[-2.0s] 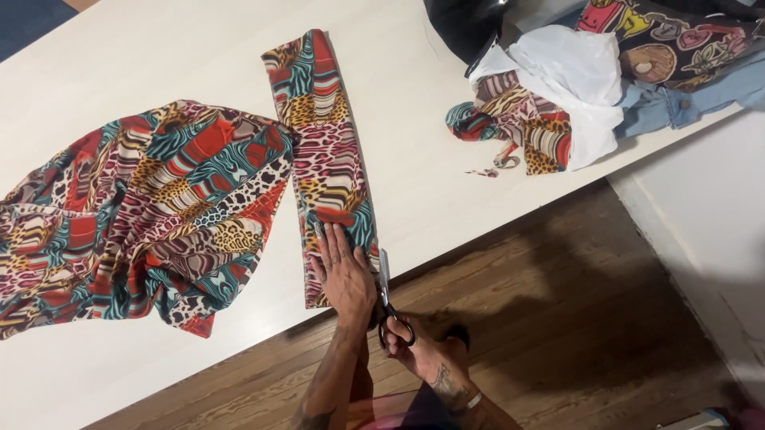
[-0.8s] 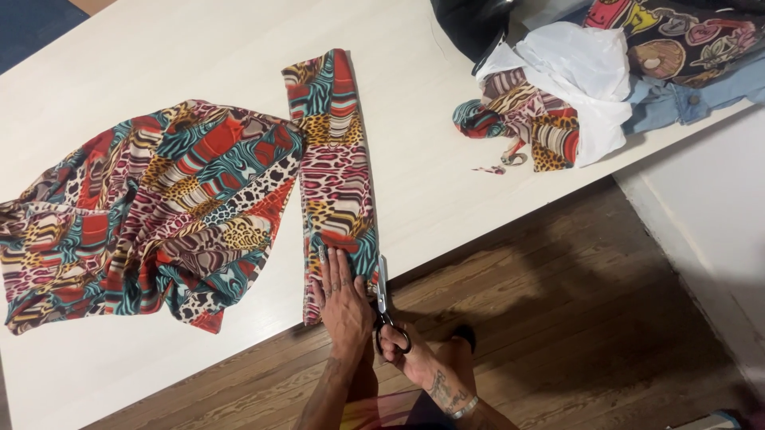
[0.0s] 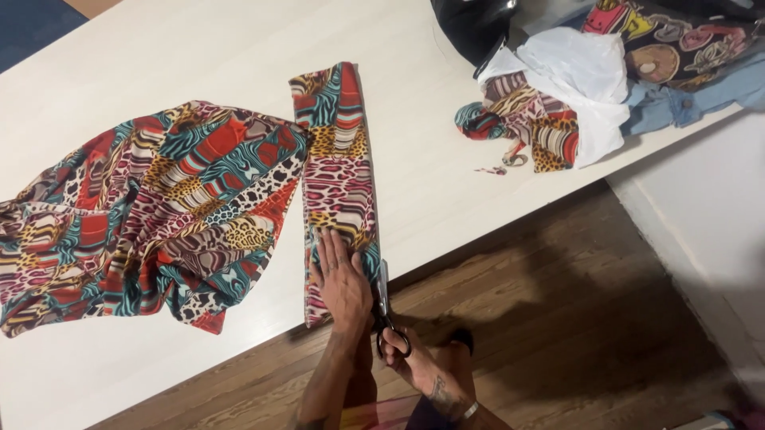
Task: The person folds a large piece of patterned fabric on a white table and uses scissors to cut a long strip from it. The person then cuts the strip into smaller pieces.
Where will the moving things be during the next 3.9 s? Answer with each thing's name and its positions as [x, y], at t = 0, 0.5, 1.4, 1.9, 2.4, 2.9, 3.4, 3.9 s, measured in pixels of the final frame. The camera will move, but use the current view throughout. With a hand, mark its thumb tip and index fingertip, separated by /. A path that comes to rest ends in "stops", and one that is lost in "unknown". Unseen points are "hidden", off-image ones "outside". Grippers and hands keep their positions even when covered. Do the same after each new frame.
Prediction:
folded patterned fabric strip: [339, 198] [340, 204] [340, 218] [341, 220] [343, 225] [344, 231] [343, 232] [345, 240]
left hand: [354, 255]/[333, 232] [350, 261]/[331, 237] [345, 256]/[324, 232] [346, 254]/[326, 233] [348, 266]/[328, 242] [340, 271]/[324, 246] [344, 249]/[323, 227] [345, 264]/[324, 239]
right hand: [382, 330]/[390, 344] [379, 321]/[387, 330] [377, 330]/[386, 345] [384, 316]/[387, 331] [386, 315]/[381, 327] [377, 332]/[382, 341] [385, 313]/[377, 318] [382, 318]/[374, 330]

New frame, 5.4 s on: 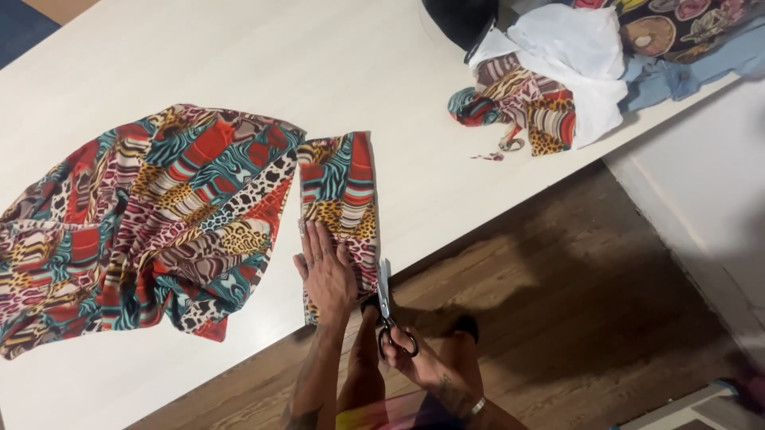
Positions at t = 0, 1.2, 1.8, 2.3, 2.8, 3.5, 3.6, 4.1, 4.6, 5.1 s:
folded patterned fabric strip: [342, 241] [343, 238] [341, 239] [342, 242] [343, 247] [343, 245] [341, 238] [329, 203] [323, 209] [322, 207]
black-handled scissors: [387, 315] [384, 297] [381, 296] [379, 295] [383, 305] [385, 307] [390, 312] [417, 317] [398, 305] [378, 299]
left hand: [339, 244]/[318, 223] [340, 242]/[318, 220] [339, 243]/[318, 220] [340, 248]/[319, 224] [343, 261]/[321, 236] [340, 255]/[318, 232] [339, 241]/[316, 218] [332, 187]/[321, 169] [343, 232]/[343, 231] [332, 231]/[337, 252]
right hand: [392, 328]/[384, 341] [387, 310]/[382, 321] [388, 304]/[377, 318] [385, 302]/[376, 317] [388, 314]/[378, 329] [391, 318]/[381, 331] [397, 328]/[390, 339] [415, 334]/[426, 359] [402, 325]/[409, 333] [380, 315]/[389, 330]

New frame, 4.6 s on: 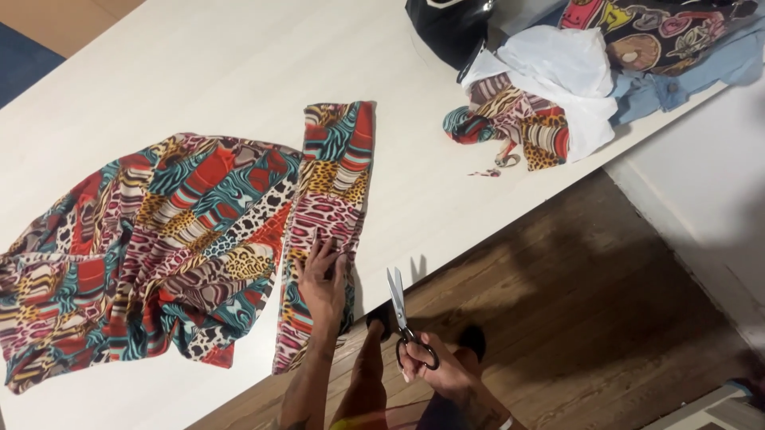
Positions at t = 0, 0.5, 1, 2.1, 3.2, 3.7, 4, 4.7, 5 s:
folded patterned fabric strip: [324, 233] [323, 231] [324, 230] [328, 229] [324, 230] [324, 175] stops
black-handled scissors: [403, 325] [382, 321] [375, 327] [381, 319] [447, 381] [398, 382] [385, 376] [360, 346] [356, 330]
left hand: [345, 255]/[345, 253] [334, 254]/[339, 275] [336, 257]/[335, 280] [334, 241]/[344, 259] [343, 231]/[341, 201] [341, 163]/[337, 129] [344, 306]/[347, 276] [322, 274]/[328, 272] [329, 281]/[335, 277]
right hand: [407, 346]/[415, 353] [385, 337]/[395, 351] [376, 339]/[387, 354] [380, 334]/[387, 350] [453, 400]/[462, 396] [412, 392]/outside [388, 399]/[388, 418] [363, 360]/[356, 381] [358, 341]/[346, 362]

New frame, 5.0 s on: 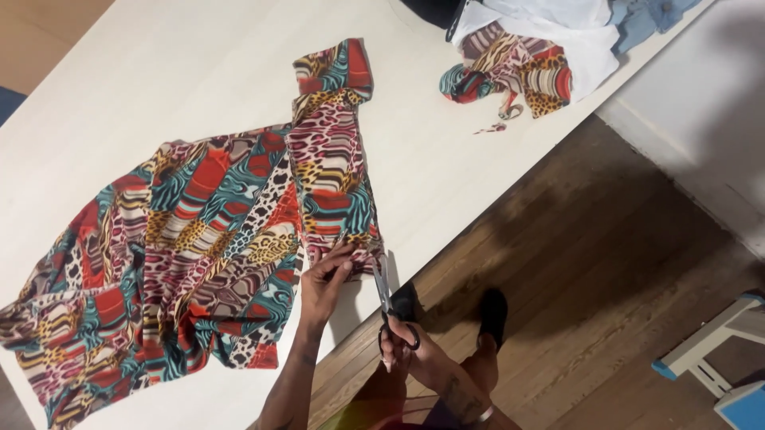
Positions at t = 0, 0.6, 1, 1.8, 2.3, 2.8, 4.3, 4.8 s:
folded patterned fabric strip: [330, 162] [327, 161] [326, 161] [326, 165] [328, 174] [331, 181] [330, 202] [330, 220]
black-handled scissors: [386, 306] [385, 298] [387, 293] [386, 295] [384, 300] [383, 302] [373, 296] [373, 299]
left hand: [351, 263]/[356, 258] [365, 288]/[360, 256] [373, 297]/[370, 269] [373, 304]/[369, 275] [367, 325]/[366, 294] [362, 341]/[363, 310] [350, 303]/[332, 276] [342, 322]/[325, 295]
right hand: [390, 316]/[383, 338] [388, 308]/[382, 328] [387, 302]/[382, 320] [381, 307]/[385, 323] [376, 313]/[386, 329] [378, 314]/[379, 331] [362, 315]/[370, 323] [366, 314]/[371, 331]

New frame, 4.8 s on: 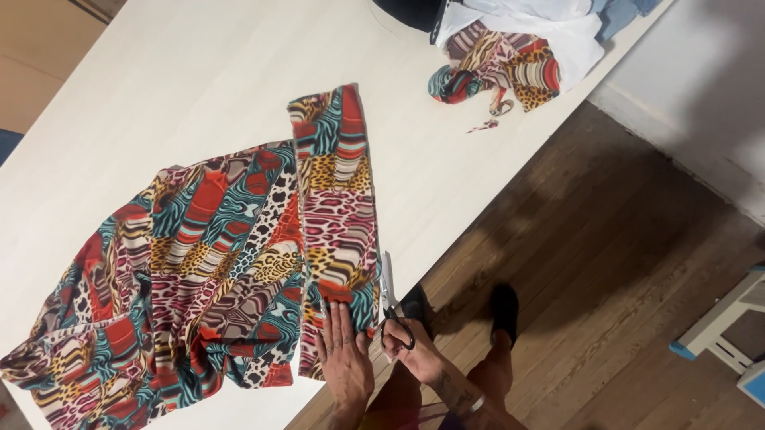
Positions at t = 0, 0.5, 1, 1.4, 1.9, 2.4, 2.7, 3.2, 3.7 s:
folded patterned fabric strip: [339, 231] [336, 248] [339, 249] [339, 264] [341, 271] [339, 277] [339, 288] [339, 296] [348, 297]
left hand: [360, 331]/[341, 305] [352, 353]/[335, 324] [362, 294]/[341, 270] [360, 312]/[340, 288] [361, 320]/[340, 294] [358, 328]/[338, 302] [356, 339]/[337, 313] [354, 348]/[336, 322] [359, 292]/[337, 267]
right hand: [384, 321]/[390, 338] [374, 330]/[384, 344] [379, 328]/[387, 342] [374, 331]/[383, 341] [375, 328]/[385, 340] [378, 320]/[386, 334] [376, 323]/[385, 336] [377, 322]/[384, 335] [382, 330]/[392, 353]

